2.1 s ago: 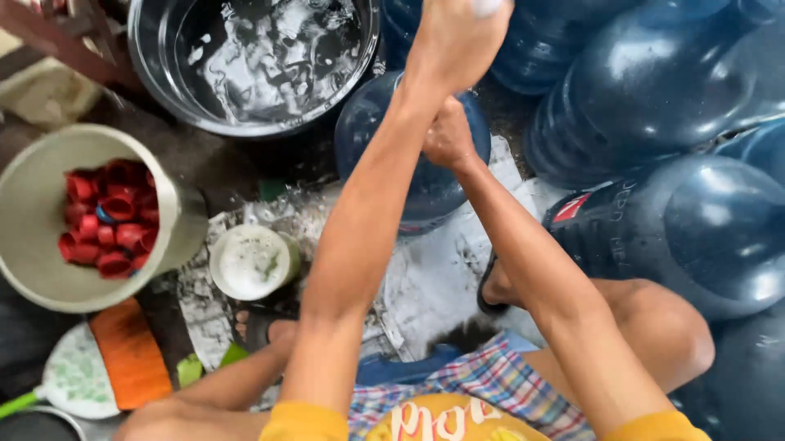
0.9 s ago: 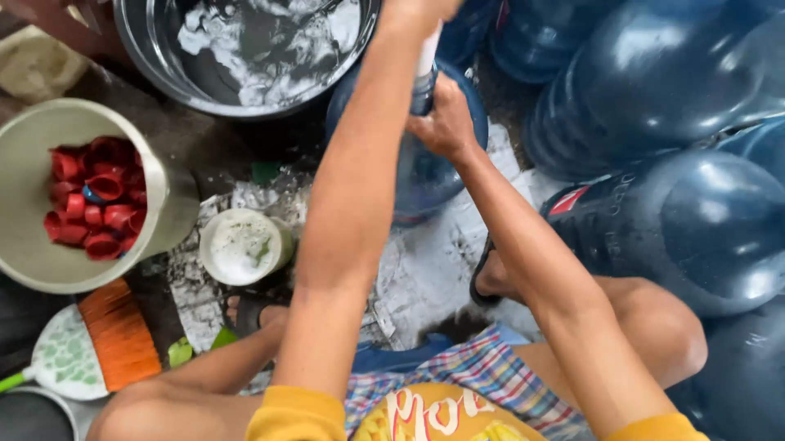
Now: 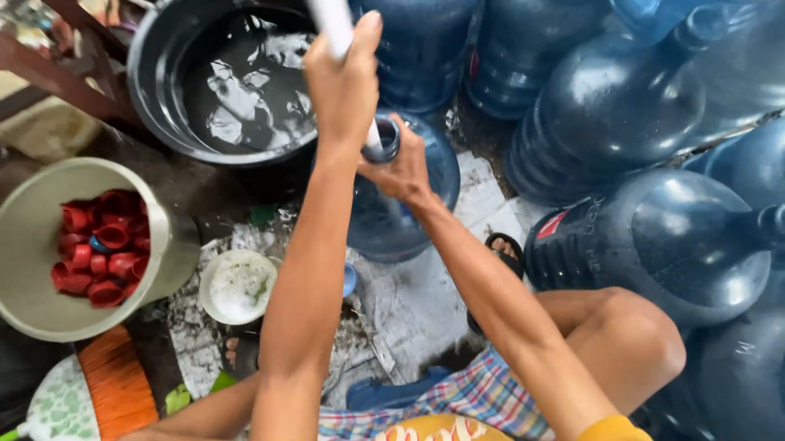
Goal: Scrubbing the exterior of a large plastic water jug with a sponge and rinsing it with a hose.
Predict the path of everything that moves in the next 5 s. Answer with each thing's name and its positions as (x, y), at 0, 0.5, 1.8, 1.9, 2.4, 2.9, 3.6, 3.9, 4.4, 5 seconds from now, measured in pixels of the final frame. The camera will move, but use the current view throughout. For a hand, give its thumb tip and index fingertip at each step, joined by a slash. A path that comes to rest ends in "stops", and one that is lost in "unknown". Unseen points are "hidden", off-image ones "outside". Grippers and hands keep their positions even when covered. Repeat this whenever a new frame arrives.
large blue plastic water jug: (395, 190) (417, 152) (401, 184) (407, 184) (401, 185) (427, 181) (419, 185) stops
long white scrubbing stick: (358, 98) (261, 264) (376, 330) (385, 322) (380, 328) (401, 320) (404, 329) (400, 323) (400, 315) (399, 322)
left hand: (365, 20)/(368, 51) (212, 263)/(139, 285) (376, 320)/(381, 343) (378, 319)/(380, 347) (388, 330)/(388, 351) (406, 341)/(403, 344) (408, 355)/(407, 357) (405, 339)/(402, 340) (408, 319)/(392, 332) (406, 324)/(403, 321)
right hand: (357, 158)/(372, 127) (340, 222)/(325, 213) (380, 282)/(368, 284) (387, 286)/(373, 276) (383, 288)/(375, 282) (396, 281)/(391, 285) (398, 282)/(394, 279) (393, 281)/(389, 282) (397, 281)/(392, 291) (397, 279)/(390, 291)

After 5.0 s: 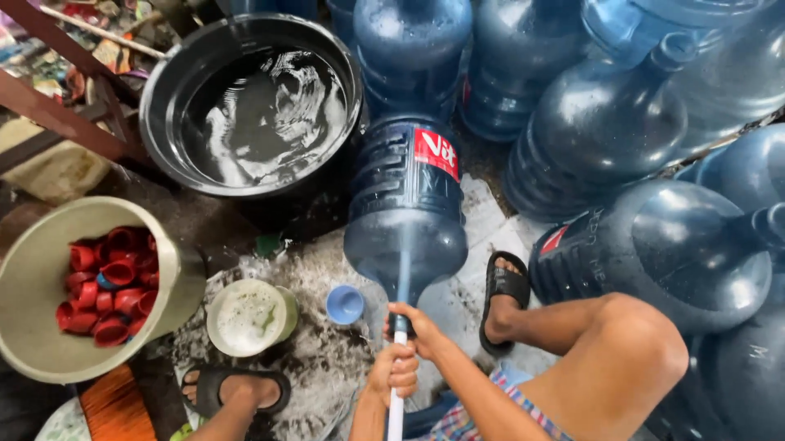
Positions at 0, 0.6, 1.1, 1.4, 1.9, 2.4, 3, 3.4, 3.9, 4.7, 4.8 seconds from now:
left hand: (408, 350)/(404, 348) (409, 351)/(410, 356) (407, 363)/(401, 365) (415, 379)/(406, 378) (412, 379)/(409, 382) (413, 386)/(407, 384) (416, 381)/(409, 383) (414, 382)/(405, 386) (411, 377)/(407, 381) stops
right hand: (395, 306)/(389, 319) (392, 310)/(388, 321) (396, 304)/(391, 314) (397, 307)/(392, 310) (395, 308)/(391, 306) (400, 308)/(393, 305) (402, 311)/(396, 306) (412, 312)/(396, 307) (408, 312)/(391, 307) (415, 309)/(398, 303) (414, 307)/(397, 302)

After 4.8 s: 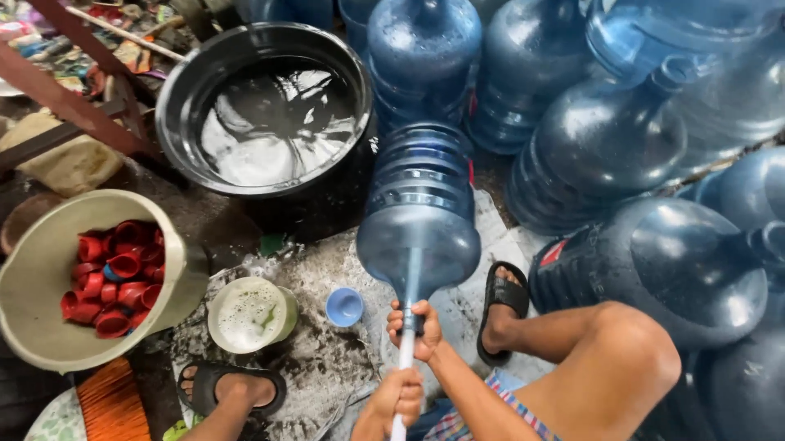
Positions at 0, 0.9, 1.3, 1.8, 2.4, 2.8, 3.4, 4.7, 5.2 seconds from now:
right hand: (415, 310)/(399, 305) (394, 304)/(392, 309) (398, 311)/(392, 309) (408, 314)/(397, 299) (400, 310)/(390, 303) (410, 314)/(393, 307) (396, 318)/(396, 322) (417, 313)/(402, 300) (415, 311)/(399, 299)

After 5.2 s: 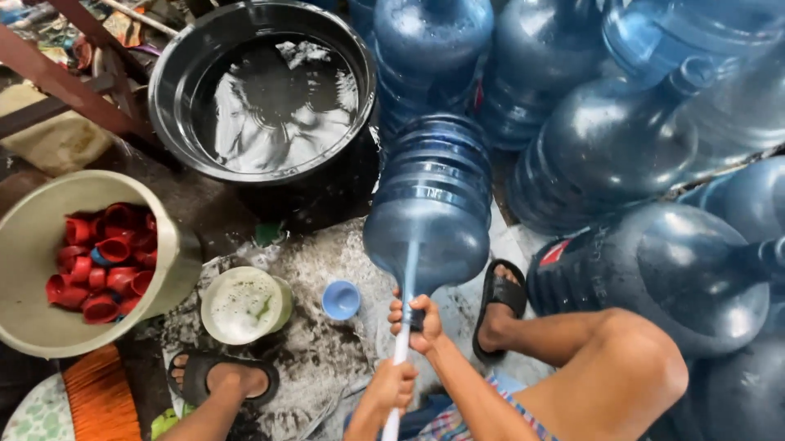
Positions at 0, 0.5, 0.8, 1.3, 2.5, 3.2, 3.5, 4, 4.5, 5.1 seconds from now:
right hand: (416, 305)/(400, 291) (418, 302)/(401, 288) (415, 307)/(400, 294) (416, 302)/(400, 290) (404, 305)/(395, 296) (404, 301)/(395, 295) (404, 302)/(396, 294) (397, 299)/(390, 296) (396, 300)/(390, 302) (407, 305)/(397, 296)

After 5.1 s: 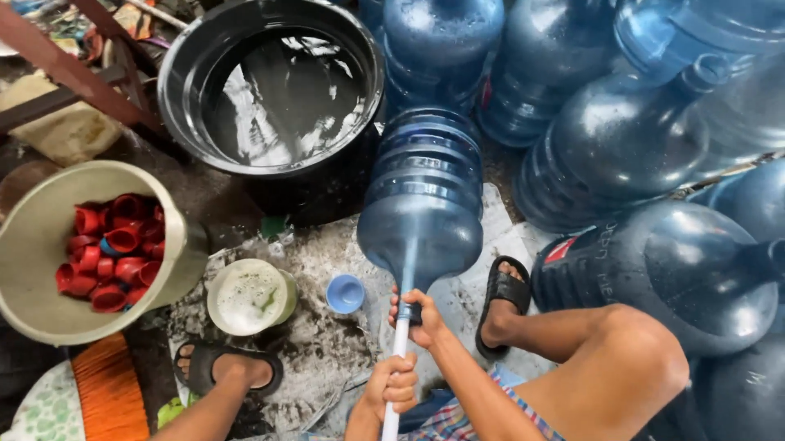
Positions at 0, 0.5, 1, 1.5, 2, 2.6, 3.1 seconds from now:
right hand: (406, 298)/(396, 289) (409, 298)/(398, 289) (409, 301)/(398, 291) (400, 301)/(393, 294) (393, 304)/(389, 308) (398, 299)/(388, 301) (403, 294)/(397, 289)

